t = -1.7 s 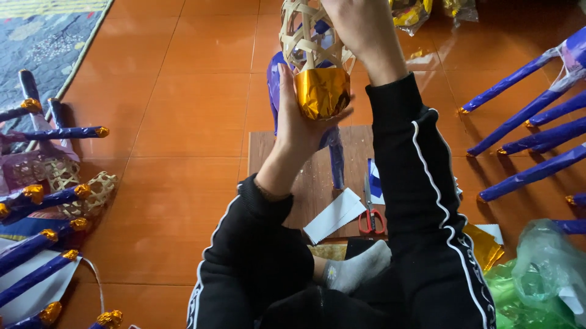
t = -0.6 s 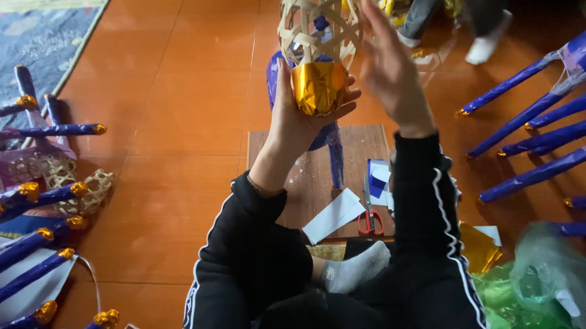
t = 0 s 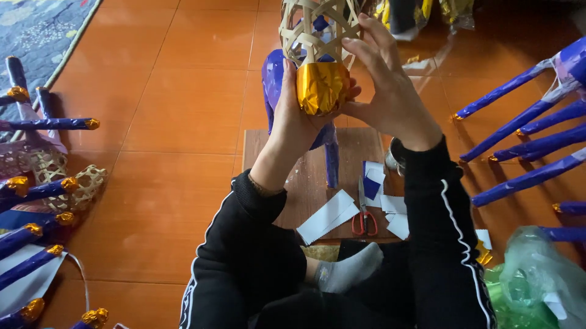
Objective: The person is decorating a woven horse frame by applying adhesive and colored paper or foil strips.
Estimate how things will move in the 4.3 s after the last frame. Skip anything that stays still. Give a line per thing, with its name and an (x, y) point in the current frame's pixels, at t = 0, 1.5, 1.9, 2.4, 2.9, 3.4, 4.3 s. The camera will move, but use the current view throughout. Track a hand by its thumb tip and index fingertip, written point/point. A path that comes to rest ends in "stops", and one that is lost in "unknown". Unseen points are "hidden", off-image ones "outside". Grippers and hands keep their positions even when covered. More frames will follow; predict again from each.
woven horse frame with purple paper and gold foil: (309, 77) (299, 103) stops
white-backed purple paper strip: (327, 216) (327, 229) (324, 228) (316, 226) (304, 203) stops
thin glue brush: hidden (422, 167) (402, 176) (401, 186) (312, 209) (306, 188) (311, 242)
left hand: (283, 62)/(331, 62) (310, 245)/(305, 231) (308, 241)/(305, 233) (296, 232)/(291, 237) (302, 220)/(298, 224) (307, 228)/(300, 226) (298, 224)/(296, 227)
right hand: (333, 108)/(342, 47) (420, 177)/(416, 172) (405, 193)/(411, 191) (403, 199)/(393, 198) (331, 221)/(326, 216) (309, 199)/(311, 202) (332, 267)/(324, 253)

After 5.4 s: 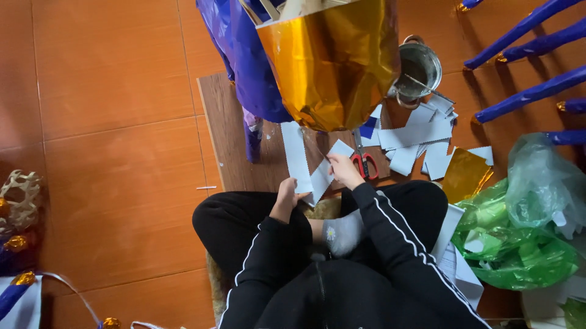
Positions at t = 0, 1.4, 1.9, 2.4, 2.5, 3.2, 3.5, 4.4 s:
woven horse frame with purple paper and gold foil: (298, 59) (298, 59) (298, 59) (303, 12) (304, 16) (297, 20) (289, 47) (294, 67)
white-backed purple paper strip: (296, 157) (317, 154) (292, 109) outside (256, 2) (226, 7) (263, 113) (278, 144)
left hand: (297, 176)/(297, 181) (296, 184)/(297, 162) (245, 138)/(261, 112) outside outside outside (274, 115)/(287, 93) (271, 145)/(280, 129)
right hand: (332, 157)/(327, 154) (339, 122)/(329, 133) (332, 116)/(292, 91) outside outside (368, 7)/(334, 22) (333, 128)/(327, 74) (356, 148)/(352, 126)

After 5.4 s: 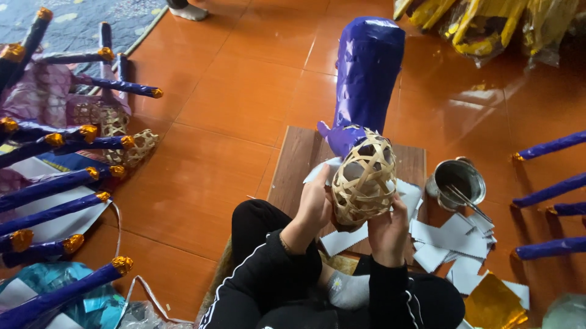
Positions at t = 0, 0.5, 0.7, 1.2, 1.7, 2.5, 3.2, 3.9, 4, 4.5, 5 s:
woven horse frame with purple paper and gold foil: (362, 123) (365, 126) (367, 128) (367, 132) (371, 128) (371, 128) (362, 130) (360, 125) (362, 126) (377, 127) (376, 131)
white-backed purple paper strip: (325, 170) (333, 171) (333, 172) (330, 174) (339, 172) (340, 174) (333, 166) (348, 168) (351, 168) (363, 153) (363, 173)
left hand: (324, 161)/(335, 163) (350, 164)/(352, 164) (360, 178)/(347, 166) (346, 181)/(341, 163) (356, 183)/(354, 195) (365, 205)/(347, 155) (353, 196)/(343, 149) (364, 202)/(352, 150) (365, 198)/(353, 154) (363, 189)/(353, 149) (365, 166)/(372, 154)
right hand: (392, 199)/(383, 178) (385, 199)/(377, 177) (380, 205)/(371, 184) (411, 204)/(394, 187) (408, 199)/(391, 178) (372, 208)/(393, 175) (368, 209)/(400, 170) (384, 199)/(398, 180) (388, 206)/(409, 184) (406, 207)/(430, 197) (402, 217)/(421, 205)

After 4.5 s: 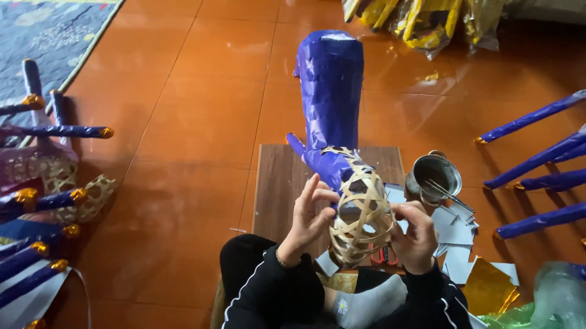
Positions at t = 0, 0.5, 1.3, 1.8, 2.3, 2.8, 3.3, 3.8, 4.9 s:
woven horse frame with purple paper and gold foil: (339, 146) (339, 150) (341, 124) (338, 116) (357, 126) (359, 112) (362, 121) (359, 123) hidden
white-backed purple paper strip: (330, 175) (333, 196) hidden hidden hidden hidden hidden hidden hidden
left hand: (336, 213)/(318, 175) (334, 188)/(338, 176) (292, 139)/(292, 118) (312, 189)/(300, 164) (311, 197)/(303, 178) (313, 193)/(306, 174) (317, 178)/(316, 145) (318, 179)/(308, 143) (303, 138)/(293, 119)
right hand: (381, 222)/(400, 209) (378, 232)/(394, 218) (403, 141)/(401, 138) unknown

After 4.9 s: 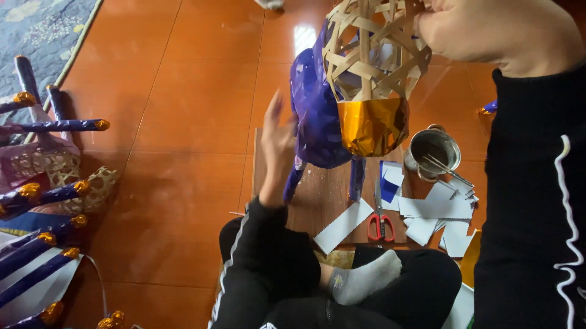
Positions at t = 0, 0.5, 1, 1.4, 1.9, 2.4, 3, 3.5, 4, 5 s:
woven horse frame with purple paper and gold foil: hidden (351, 96) (349, 99) (346, 101) (349, 102) (352, 105) (350, 107) (346, 106) (341, 92) (334, 121)
left hand: (292, 117)/(282, 99) (296, 138)/(298, 146) (297, 133)/(299, 140) (299, 141)/(303, 125) (309, 119)/(305, 92) (313, 73)/(321, 52) (311, 53)/(325, 34) (320, 43)/(328, 22) (318, 40)/(324, 16) (252, 99)/(259, 86)

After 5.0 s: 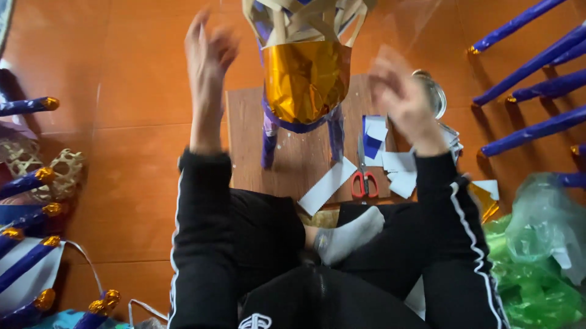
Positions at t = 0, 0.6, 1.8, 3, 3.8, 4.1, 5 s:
white-backed purple paper strip: (328, 186) (329, 186) (326, 184) (309, 153) (306, 164) (304, 166) (303, 158)
thin glue brush: (426, 110) (426, 110) (413, 105) (418, 130) (290, 137) (292, 153) (300, 182)
left hand: (207, 42)/(215, 26) (316, 198)/(306, 189) (303, 193)/(305, 184) (305, 171)/(305, 161) (305, 184)/(303, 181) (302, 181)/(306, 182) (301, 169)/(300, 168)
right hand: (376, 95)/(375, 65) (344, 187)/(341, 189) (398, 142)/(402, 135) (409, 167)/(398, 166) (318, 163)/(313, 160) (323, 186)/(319, 176) (338, 214)/(329, 204)

